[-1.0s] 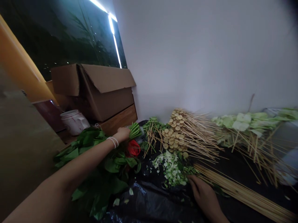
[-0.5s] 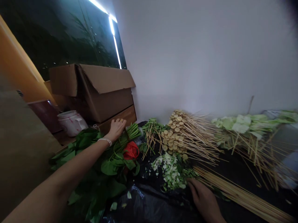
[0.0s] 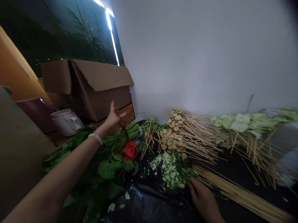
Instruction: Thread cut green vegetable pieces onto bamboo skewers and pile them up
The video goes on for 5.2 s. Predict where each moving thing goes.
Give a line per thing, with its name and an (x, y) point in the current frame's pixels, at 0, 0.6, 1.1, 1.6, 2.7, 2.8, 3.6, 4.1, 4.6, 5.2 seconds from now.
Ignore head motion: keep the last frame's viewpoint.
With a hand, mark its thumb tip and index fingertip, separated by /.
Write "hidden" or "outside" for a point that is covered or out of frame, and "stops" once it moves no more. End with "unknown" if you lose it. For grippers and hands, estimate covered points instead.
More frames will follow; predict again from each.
leafy water spinach stalk: hidden hidden hidden hidden hidden hidden hidden (155, 157) (181, 193) (181, 195)
leafy water spinach stalk: hidden hidden hidden hidden hidden hidden hidden (148, 163) (177, 197) (177, 197)
left hand: (127, 111)/(113, 99) (127, 135)/(128, 134) (128, 133)/(119, 131) (127, 123)/(121, 123) (130, 136)/(123, 132) unknown
right hand: (189, 185)/(186, 182) (189, 185)/(185, 182) (190, 185)/(185, 182) (190, 185)/(185, 182) (190, 181)/(185, 180) (190, 181)/(185, 180) (190, 182)/(185, 180) (190, 182)/(185, 182) (232, 174)/(225, 170) (195, 205)/(194, 211)

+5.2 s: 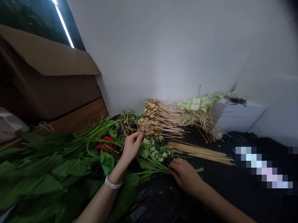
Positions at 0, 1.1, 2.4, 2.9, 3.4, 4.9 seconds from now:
leafy water spinach stalk: (161, 167) (167, 137) (159, 140) (162, 138) (162, 139) (159, 139)
left hand: (144, 133)/(148, 136) (150, 146)/(152, 142) (150, 144)/(153, 143) unknown
right hand: (172, 170)/(172, 174) (175, 145)/(174, 146) (170, 155)/(168, 147) (173, 153)/(169, 145) (172, 155)/(167, 144) (168, 157)/(167, 154)

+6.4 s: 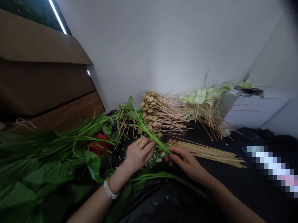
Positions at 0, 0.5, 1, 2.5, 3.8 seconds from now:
left hand: (153, 149)/(156, 144) (153, 150)/(154, 148) (159, 157)/(160, 156) (146, 142)/(148, 139) (143, 143)/(146, 146)
right hand: (169, 155)/(163, 153) (168, 156)/(162, 153) (166, 159)/(164, 156) (173, 154)/(166, 146) (170, 157)/(163, 148)

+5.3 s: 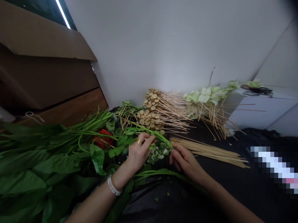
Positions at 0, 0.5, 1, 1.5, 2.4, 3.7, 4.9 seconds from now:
leafy water spinach stalk: (153, 133) (152, 135) (154, 133) (161, 128) (153, 142) (133, 134) (143, 144)
leafy water spinach stalk: (154, 172) (154, 172) (154, 172) (154, 172) (154, 172) (154, 168) (170, 135)
left hand: (152, 143)/(155, 137) (153, 147)/(157, 143) (145, 140)/(148, 143) (148, 139)/(149, 134) (150, 142)/(149, 142) (135, 131)/(138, 132) (148, 140)/(152, 136)
right hand: (171, 151)/(168, 152) (170, 152)/(166, 153) (172, 150)/(168, 152) (175, 147)/(172, 144) (170, 155)/(166, 150) (174, 167)/(176, 170) (175, 150)/(176, 144)

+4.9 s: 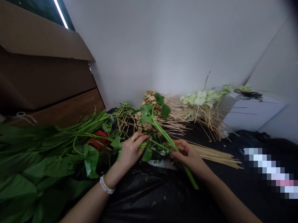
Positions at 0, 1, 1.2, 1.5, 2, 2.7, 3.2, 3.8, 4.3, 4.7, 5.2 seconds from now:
leafy water spinach stalk: (140, 146) (140, 157) (139, 157) (139, 149) (138, 153) (138, 156) (139, 153) stops
leafy water spinach stalk: (167, 137) (154, 145) (154, 144) (156, 141) (157, 143) (159, 146) (161, 150) (172, 132) (191, 112) (174, 139) (160, 147)
left hand: (145, 142)/(150, 138) (159, 159)/(158, 161) (155, 154)/(155, 158) (146, 144)/(148, 147) (153, 151)/(159, 142) (155, 154)/(159, 150) (152, 149)/(155, 150) (147, 151)/(152, 151) (149, 150)/(151, 149) (150, 150)/(156, 145) (154, 150)/(156, 147)
right hand: (172, 152)/(173, 146) (163, 160)/(162, 151) (164, 159)/(163, 151) (168, 155)/(166, 147) (168, 158)/(164, 147) (167, 159)/(163, 149) (167, 157)/(162, 149) (183, 142)/(180, 136) (195, 136)/(193, 133) (175, 147)/(171, 147) (165, 159)/(164, 159)

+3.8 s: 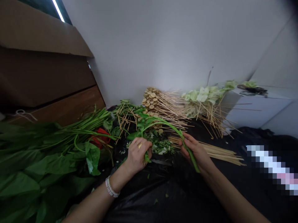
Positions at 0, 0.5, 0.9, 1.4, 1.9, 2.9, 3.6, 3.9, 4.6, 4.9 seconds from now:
leafy water spinach stalk: (142, 150) (142, 149) (141, 151) (140, 149) (140, 151) (137, 147) (137, 151) (137, 150) (133, 142) (137, 145)
leafy water spinach stalk: (173, 128) (193, 108) (176, 136) (161, 143) (160, 144) (161, 143) (164, 148) (163, 151) (180, 130) (191, 127)
left hand: (148, 148)/(153, 148) (150, 147)/(152, 146) (151, 147)/(158, 142) (155, 147)/(157, 143) (157, 151)/(156, 151) (148, 143)/(154, 134) (151, 148)/(158, 143) (154, 149)/(156, 145) (139, 135)/(142, 133) (145, 143)/(149, 141)
right hand: (184, 138)/(181, 133) (197, 132)/(195, 129) (176, 144)/(173, 144) (167, 155)/(165, 155) (166, 156)/(166, 158) (170, 154)/(166, 148) (168, 154)/(167, 158) (166, 155)/(167, 164) (186, 138)/(186, 138) (192, 136)/(189, 136)

